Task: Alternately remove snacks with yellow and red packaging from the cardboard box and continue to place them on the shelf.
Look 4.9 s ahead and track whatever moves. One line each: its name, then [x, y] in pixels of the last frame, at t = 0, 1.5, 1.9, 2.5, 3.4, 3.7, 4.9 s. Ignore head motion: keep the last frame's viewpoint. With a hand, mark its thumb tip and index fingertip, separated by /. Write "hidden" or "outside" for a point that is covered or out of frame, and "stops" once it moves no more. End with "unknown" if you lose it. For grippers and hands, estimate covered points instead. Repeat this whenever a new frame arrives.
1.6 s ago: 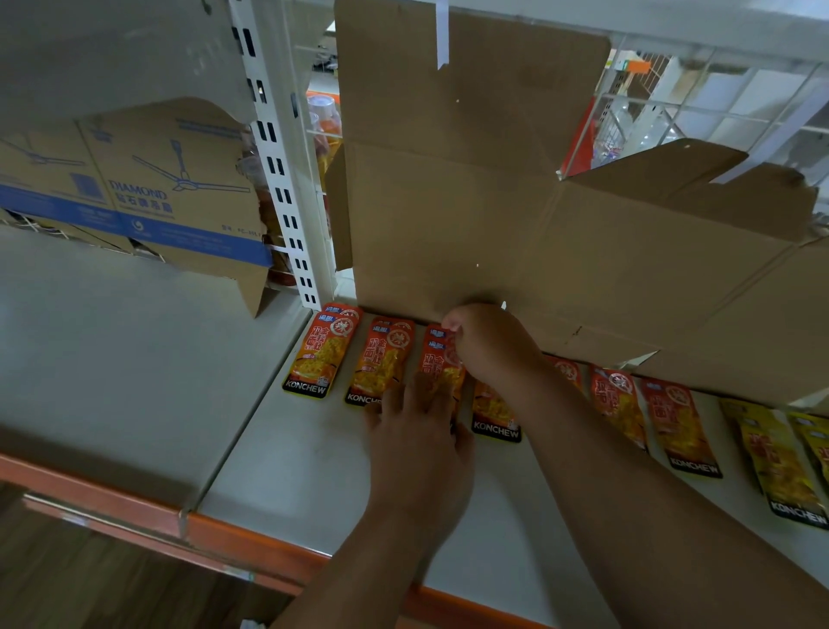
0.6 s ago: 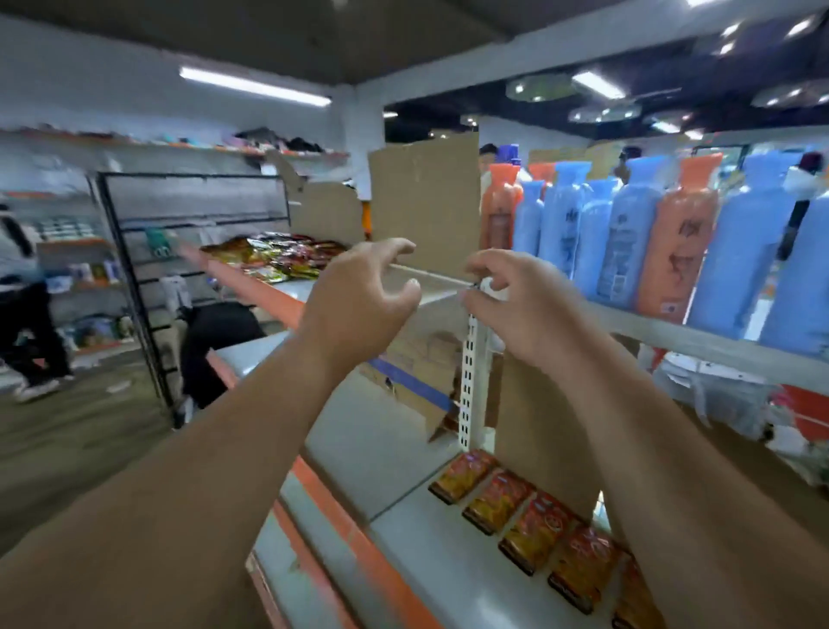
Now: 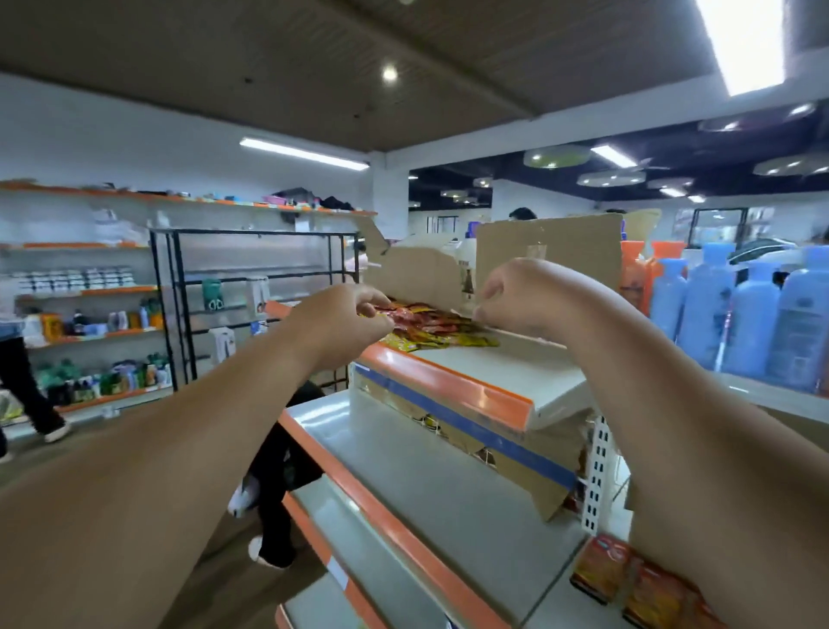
red snack packet: hidden [425, 325] [435, 320] [442, 342] [447, 344] [450, 345] [644, 372]
yellow snack packet: hidden [469, 339] [467, 323] [489, 350] [491, 348] [509, 358] [758, 431]
left hand: [393, 319]/[392, 301] [420, 317]/[424, 320] [440, 305]/[435, 314] [449, 333]/[454, 338] [455, 334]/[458, 332] [461, 342]/[464, 335] [634, 394]/[657, 370]
right hand: [476, 311]/[488, 313] [451, 346]/[459, 341] [478, 316]/[467, 321] [473, 341]/[491, 341] [515, 334]/[499, 338] [482, 343]/[509, 342] [716, 417]/[753, 409]

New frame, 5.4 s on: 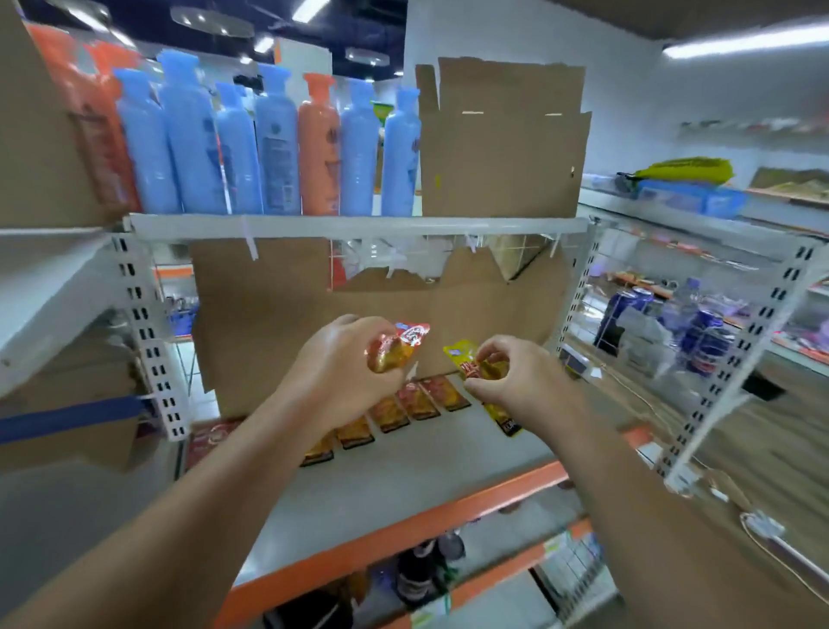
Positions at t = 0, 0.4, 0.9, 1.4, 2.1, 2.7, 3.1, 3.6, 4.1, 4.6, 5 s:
red snack packet: [395, 348] [382, 390] [396, 407] [392, 400] [388, 402] [386, 402] [389, 397] [393, 410] stops
yellow snack packet: [482, 381] [445, 407] [446, 385] [456, 367] [455, 372] [450, 376] [464, 374] [526, 368] [564, 350] stops
left hand: [401, 368]/[403, 334] [391, 405]/[382, 400] [404, 428]/[396, 421] [407, 407]/[399, 408] [405, 405]/[394, 411] [403, 409]/[391, 411] [411, 407]/[401, 406] [505, 396]/[497, 385] [540, 393]/[537, 382] stops
right hand: [464, 382]/[473, 361] [434, 409]/[442, 396] [432, 391]/[446, 388] [442, 383]/[448, 375] [442, 387]/[442, 377] [440, 393]/[439, 379] [451, 389]/[453, 378] [513, 379]/[519, 371] [553, 356]/[561, 358] [553, 370]/[560, 365] [552, 367]/[558, 363]

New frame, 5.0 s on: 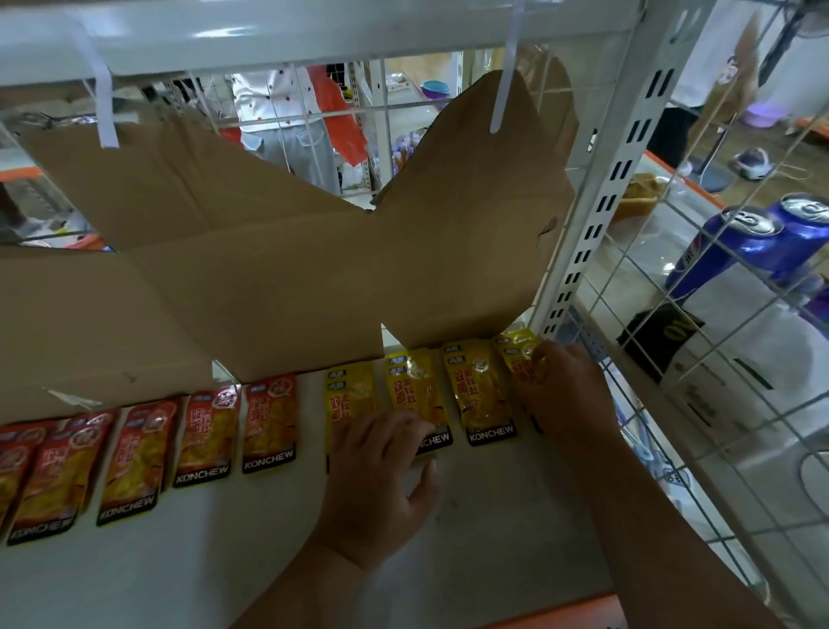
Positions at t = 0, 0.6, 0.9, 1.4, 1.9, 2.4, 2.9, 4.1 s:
yellow snack packet: [522, 357] [520, 361] [529, 377] stops
left hand: [431, 462]/[430, 431] [426, 457]/[422, 419] [341, 490]/[326, 431] unknown
right hand: [511, 374]/[533, 364] [492, 381]/[509, 358] [400, 433]/[420, 396] unknown

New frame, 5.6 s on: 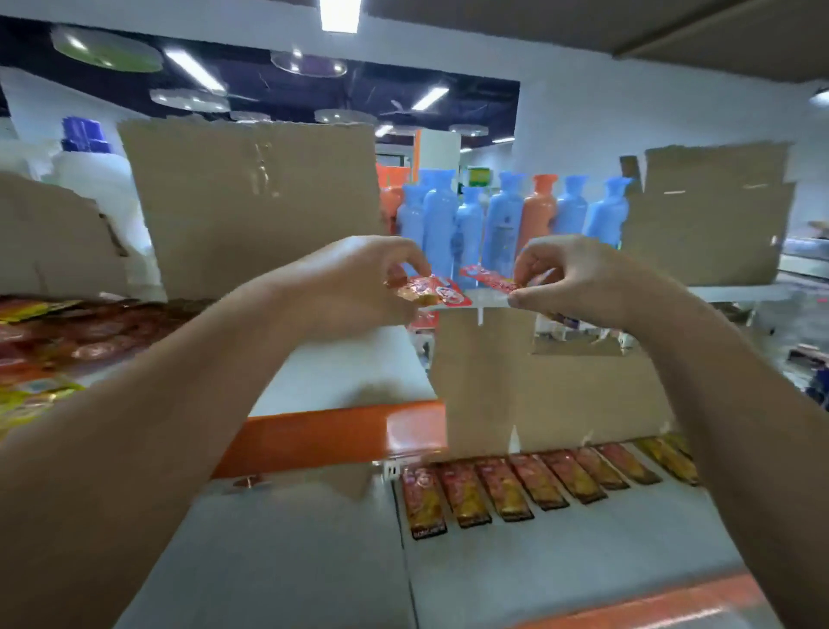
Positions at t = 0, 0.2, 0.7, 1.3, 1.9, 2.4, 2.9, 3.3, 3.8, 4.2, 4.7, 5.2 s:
red snack packet: [495, 280] [644, 329] [694, 445] [629, 460] [602, 462] [602, 462] [612, 468] stops
red snack packet: [431, 292] [573, 330] [632, 455] [605, 486] [597, 484] [597, 485] [619, 489] [664, 492] [647, 454] [631, 453] stops
left hand: [413, 309]/[429, 283] [557, 351]/[570, 321] [642, 477]/[621, 439] [617, 508]/[595, 483] [609, 509]/[584, 479] [609, 507]/[584, 479] [639, 516]/[611, 486] [689, 555]/[659, 518] [669, 551]/[655, 525] stops
right hand: [507, 300]/[521, 291] [645, 351]/[665, 338] [694, 455]/[709, 445] [626, 458]/[645, 481] [604, 460]/[611, 463] [602, 461]/[606, 459] [631, 504]/[621, 496] [669, 511]/[674, 510] [640, 462]/[655, 464] [621, 459]/[642, 460] [618, 457]/[636, 455] [619, 462]/[635, 457]

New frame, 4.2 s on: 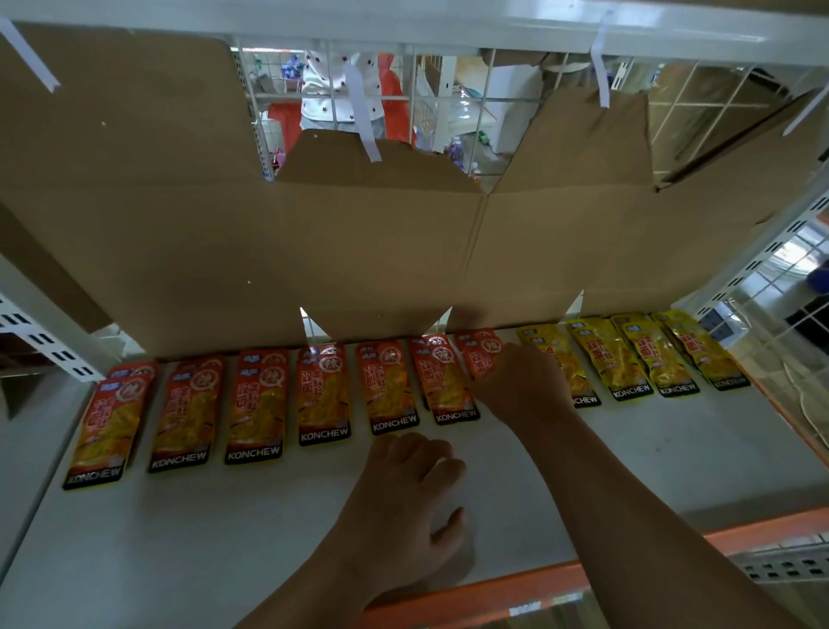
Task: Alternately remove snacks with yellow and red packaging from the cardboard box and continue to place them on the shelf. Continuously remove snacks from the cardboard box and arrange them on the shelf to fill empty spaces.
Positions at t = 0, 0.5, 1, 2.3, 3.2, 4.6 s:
left hand: [460, 516]/[456, 478] [460, 519]/[455, 482] [459, 518]/[457, 481] [460, 516]/[456, 479] [442, 486]/[429, 426] unknown
right hand: [461, 364]/[502, 363] [458, 362]/[498, 354] [459, 368]/[497, 355] [471, 368]/[503, 358] [465, 431]/[469, 388] unknown

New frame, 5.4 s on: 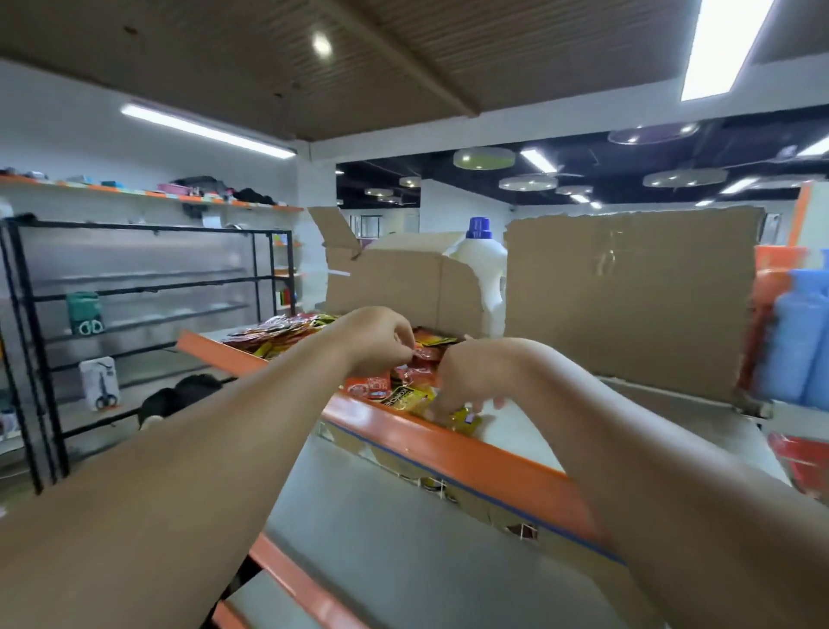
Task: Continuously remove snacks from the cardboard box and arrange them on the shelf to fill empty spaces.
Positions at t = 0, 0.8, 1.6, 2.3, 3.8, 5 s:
red snack packet: hidden [474, 383] [483, 392] [489, 391] hidden outside
yellow snack packet: [434, 407] [504, 393] [544, 392] [554, 385] hidden outside
left hand: [406, 354]/[417, 355] [490, 374]/[480, 366] [505, 337]/[505, 351] [487, 399]/[502, 394] unknown
right hand: [427, 413]/[460, 408] [505, 394]/[517, 392] [556, 407]/[559, 384] [562, 398]/[571, 383] unknown

